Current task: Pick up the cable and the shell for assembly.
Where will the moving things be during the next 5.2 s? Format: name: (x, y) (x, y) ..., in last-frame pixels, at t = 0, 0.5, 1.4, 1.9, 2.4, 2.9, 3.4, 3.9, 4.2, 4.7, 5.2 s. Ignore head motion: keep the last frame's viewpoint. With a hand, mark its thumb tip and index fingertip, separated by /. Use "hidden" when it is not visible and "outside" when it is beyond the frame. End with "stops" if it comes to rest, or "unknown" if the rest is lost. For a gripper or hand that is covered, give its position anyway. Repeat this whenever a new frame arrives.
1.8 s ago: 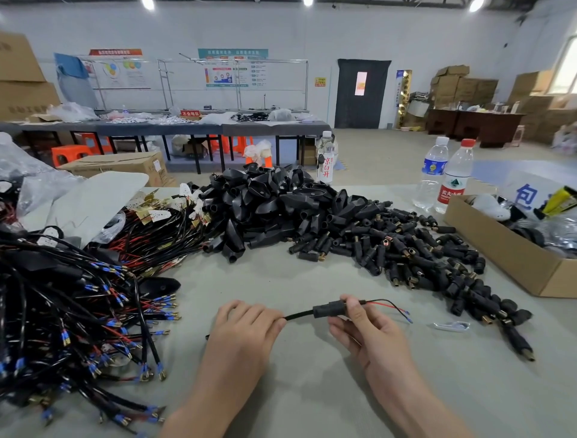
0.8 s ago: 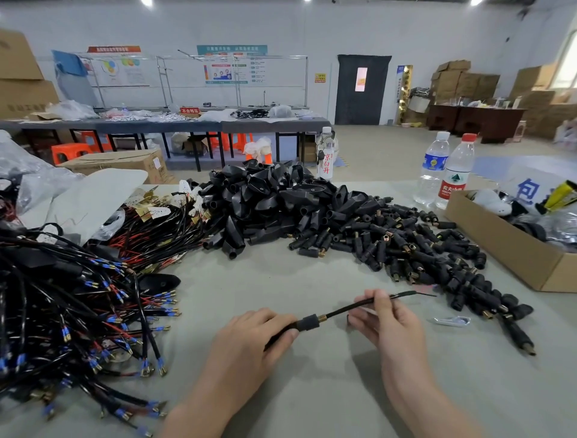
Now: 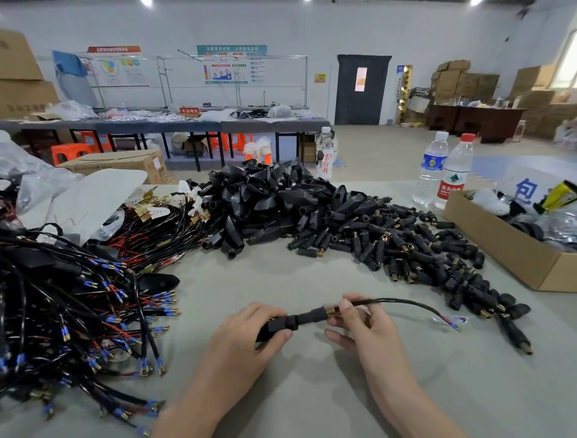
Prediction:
black cable with fitted shell and stem: (325, 312) (325, 310) (320, 317) (319, 317) (319, 313) (236, 288) outside hidden hidden hidden hidden
left hand: (288, 331)/(287, 324) (290, 325)/(288, 317) (294, 328)/(293, 312) (295, 328)/(296, 305) (297, 320)/(298, 306) (217, 293)/(213, 294) outside (161, 235)/(163, 227) (187, 250)/(182, 241) (180, 253)/(185, 244) (183, 213)/(186, 212)
right hand: (341, 304)/(340, 300) (330, 311)/(330, 303) (317, 316)/(316, 310) (313, 319)/(317, 314) (326, 310)/(322, 308) (237, 285)/(229, 283) (142, 253)/(138, 238) (260, 261)/(253, 252) (270, 262)/(263, 256) (274, 267)/(265, 260) (277, 268)/(267, 260)

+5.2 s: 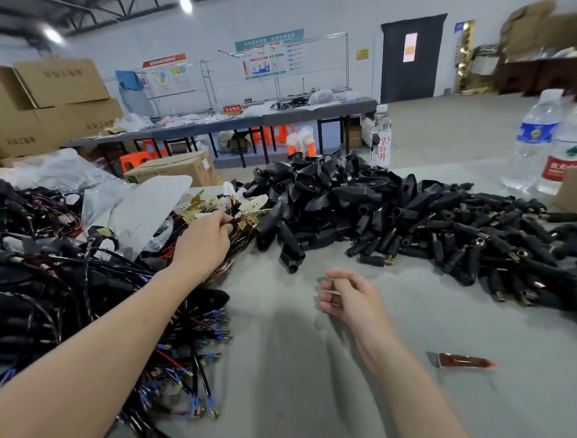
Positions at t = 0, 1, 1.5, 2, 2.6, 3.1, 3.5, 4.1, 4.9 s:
black cable with white and yellow LED board: (233, 221) (246, 248) (230, 256) (222, 95) (250, 328) (250, 332) (257, 334) (290, 342) (415, 322)
black plastic lamp shell: hidden (295, 319) (301, 305) (346, 281) (421, 344) (403, 339) (396, 335) (346, 361) (334, 324)
left hand: (228, 222)/(231, 219) (263, 253)/(258, 236) (226, 258)/(226, 261) (235, 98)/(250, 102) (279, 319)/(277, 317) (284, 314)/(290, 316) (296, 316)/(304, 324) (342, 340)/(337, 345) (327, 338)/(330, 329)
right hand: (338, 284)/(325, 275) (302, 307)/(288, 300) (307, 295)/(294, 293) (343, 281)/(338, 274) (427, 329)/(400, 318) (412, 331)/(399, 303) (399, 336)/(387, 311) (374, 336)/(344, 333) (494, 318)/(475, 311)

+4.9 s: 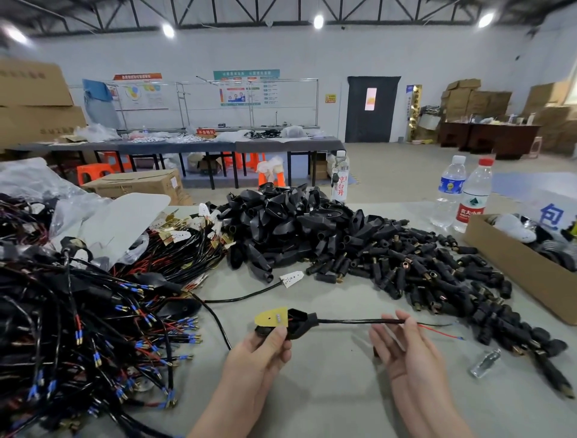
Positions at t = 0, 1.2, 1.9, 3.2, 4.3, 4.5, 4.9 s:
black cable with white and yellow LED board: (353, 321) (366, 334) (364, 334) (344, 322) (252, 375) stops
black plastic lamp shell: (292, 324) (306, 340) (312, 341) (257, 326) (188, 376) (184, 378) (183, 376)
left hand: (286, 335)/(289, 329) (282, 331)/(289, 330) (274, 323)/(284, 313) (237, 321)/(244, 311) (306, 340)/(295, 347) (296, 334)/(296, 338) (292, 337)/(292, 344)
right hand: (407, 318)/(394, 313) (336, 326)/(324, 319) (343, 325)/(331, 319) (392, 316)/(381, 309) (372, 341)/(364, 327) (414, 356)/(395, 332) (382, 295)/(388, 273)

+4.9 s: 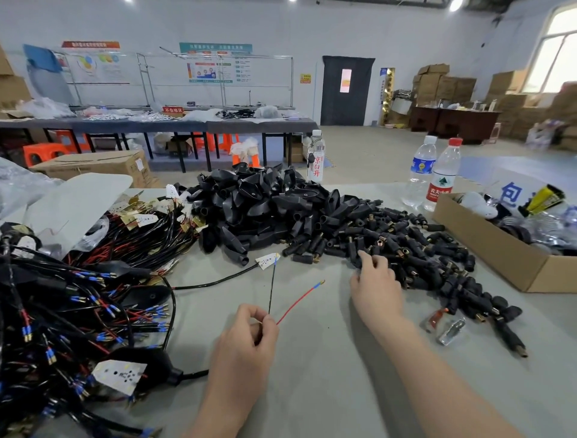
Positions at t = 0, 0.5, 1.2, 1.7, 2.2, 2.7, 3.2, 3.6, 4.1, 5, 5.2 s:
black cable with white and yellow LED board: (225, 363) (230, 363) (237, 361) (237, 361) (236, 361) (239, 362) (236, 366) (236, 370) (252, 355) stops
black plastic lamp shell: (151, 367) (149, 368) (152, 369) (152, 367) (152, 369) (153, 369) (154, 370) (152, 370) (173, 367) stops
black rubber stem with brass thread: hidden (379, 247) (343, 299) (350, 292) (342, 299) (331, 303) (310, 316) (310, 316) (323, 306) stops
left hand: (269, 319)/(269, 326) (275, 321)/(264, 331) (290, 321)/(282, 321) (293, 326)/(281, 332) (294, 327)/(281, 332) (293, 328)/(284, 329) (292, 323)/(298, 317) (300, 329)/(309, 323) (284, 336)/(284, 353) (284, 341)/(278, 354) (285, 342)/(280, 355)
right hand: (357, 273)/(364, 251) (373, 268)/(379, 253) (347, 296)/(339, 289) (351, 286)/(342, 284) (340, 298)/(340, 283) (335, 304)/(329, 290) (324, 299)/(309, 295) (315, 305)/(303, 297) (336, 295)/(324, 288) stops

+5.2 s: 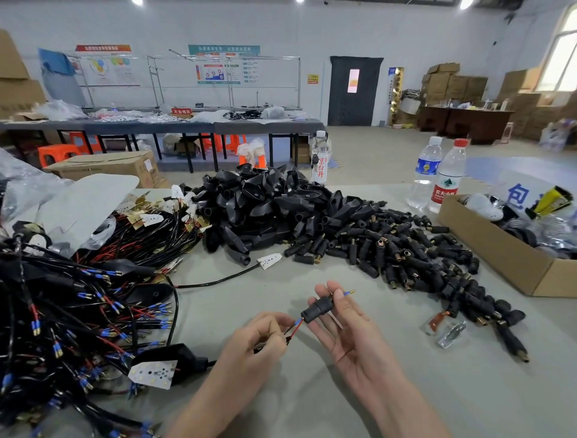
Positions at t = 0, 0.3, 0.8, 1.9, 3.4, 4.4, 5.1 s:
black cable with white and yellow LED board: (248, 352) (245, 351) (245, 353) (232, 359) (244, 348) (248, 348) (247, 355)
black plastic lamp shell: (173, 362) (166, 365) (162, 368) (142, 378) (151, 375) stops
black rubber stem with brass thread: (318, 308) (315, 310) (306, 318) (297, 315) (311, 320) (314, 323) (309, 325)
left hand: (282, 341)/(277, 354) (283, 332)/(283, 351) (288, 329)/(289, 346) (277, 326)/(272, 332) (284, 330)/(284, 333) (290, 334)/(292, 332) (288, 325)/(298, 314)
right hand: (333, 296)/(321, 286) (330, 301)/(317, 291) (322, 306)/(307, 297) (317, 307)/(302, 300) (331, 296)/(301, 296) (328, 303)/(304, 310) (326, 298)/(297, 304)

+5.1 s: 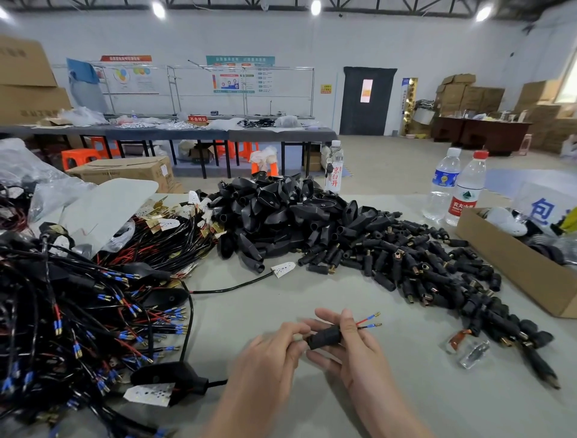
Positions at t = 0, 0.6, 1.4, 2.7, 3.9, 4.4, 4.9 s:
black cable with white and yellow LED board: (261, 366) (263, 366) (295, 333) (330, 323) (341, 312) (361, 322) (356, 318)
black plastic lamp shell: (170, 378) (169, 378) (199, 362) hidden (264, 332) (277, 346) (278, 345)
black rubber stem with brass thread: (325, 338) (317, 338) (333, 323) (318, 327) (292, 326) (314, 332) (316, 329)
left hand: (304, 337)/(314, 325) (316, 350)/(317, 340) (296, 337)/(296, 338) (283, 332)/(283, 335) (278, 339)/(282, 328) (298, 350)/(295, 319) (298, 354)/(290, 320)
right hand: (342, 311)/(312, 315) (346, 309)/(316, 313) (352, 315)/(345, 306) (339, 325)/(334, 306) (393, 301)/(378, 302) (339, 316)/(335, 319) (332, 326)/(323, 315)

